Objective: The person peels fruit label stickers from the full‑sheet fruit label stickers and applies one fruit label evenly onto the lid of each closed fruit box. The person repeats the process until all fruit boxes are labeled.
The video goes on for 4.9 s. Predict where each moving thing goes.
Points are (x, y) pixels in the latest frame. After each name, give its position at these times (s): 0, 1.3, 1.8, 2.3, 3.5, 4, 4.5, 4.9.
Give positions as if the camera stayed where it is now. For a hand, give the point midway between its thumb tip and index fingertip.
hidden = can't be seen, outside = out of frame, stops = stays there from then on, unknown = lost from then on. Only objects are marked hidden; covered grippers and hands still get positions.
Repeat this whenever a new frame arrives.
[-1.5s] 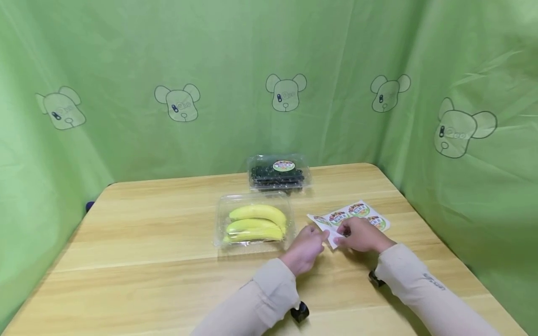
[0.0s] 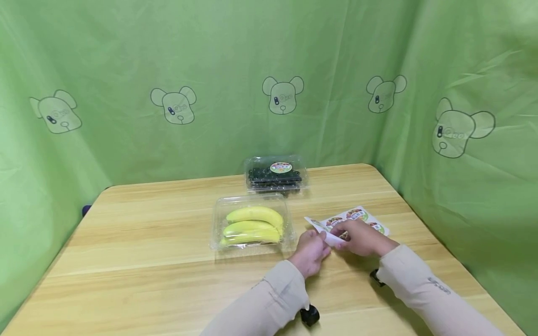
white sheet of fruit label stickers: (347, 224) (347, 230) (348, 232) stops
oval fruit label sticker: (318, 225) (324, 225) (327, 227) (330, 228) (332, 222) (334, 217) (336, 215) (337, 213)
left hand: (338, 230) (344, 232) (346, 235) (345, 238) stops
right hand: (344, 242) (338, 225) (339, 229) (340, 230) (345, 223) (349, 216) (353, 213) (356, 211)

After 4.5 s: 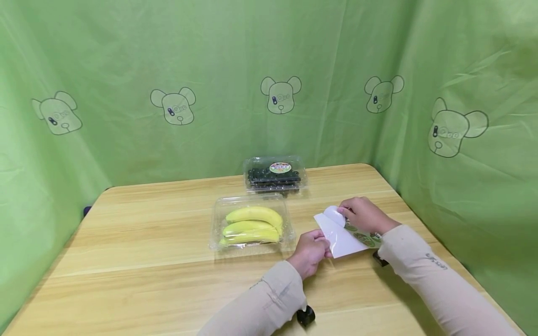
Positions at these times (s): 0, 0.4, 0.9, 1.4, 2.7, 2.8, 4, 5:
right hand: (351, 213) (354, 210) (357, 207) (360, 203) (360, 200) (360, 201) (358, 205) (354, 206)

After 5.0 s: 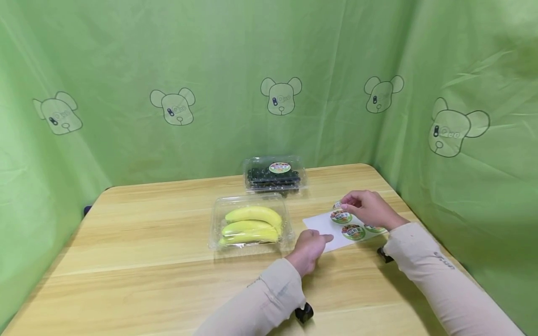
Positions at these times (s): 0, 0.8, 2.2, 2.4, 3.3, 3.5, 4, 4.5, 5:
left hand: (339, 233) (339, 214) (343, 213) (342, 213) (341, 213) (342, 213) (341, 210) (339, 205) (335, 202)
right hand: (353, 206) (356, 204) (356, 197) (359, 199) (360, 198) (360, 197) (358, 197) (352, 196) (350, 196)

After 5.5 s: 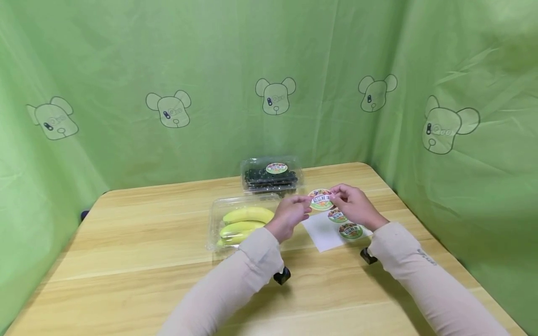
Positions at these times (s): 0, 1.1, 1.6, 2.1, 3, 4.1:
oval fruit label sticker: (320, 200) (304, 199) (291, 200) (280, 202) (262, 203) (251, 207)
left hand: (324, 200) (307, 200) (295, 201) (283, 205) (265, 207) (255, 206)
right hand: (341, 195) (324, 193) (311, 196) (301, 197) (283, 200) (274, 204)

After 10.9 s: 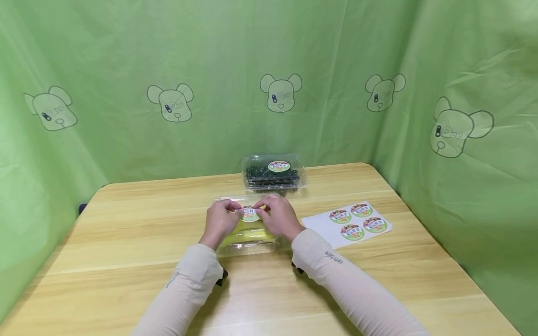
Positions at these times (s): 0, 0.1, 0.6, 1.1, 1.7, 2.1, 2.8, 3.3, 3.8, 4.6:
right hand: (268, 209) (268, 209) (269, 209) (269, 210) (269, 210) (269, 210) (269, 211) (269, 211) (269, 210) (274, 197)

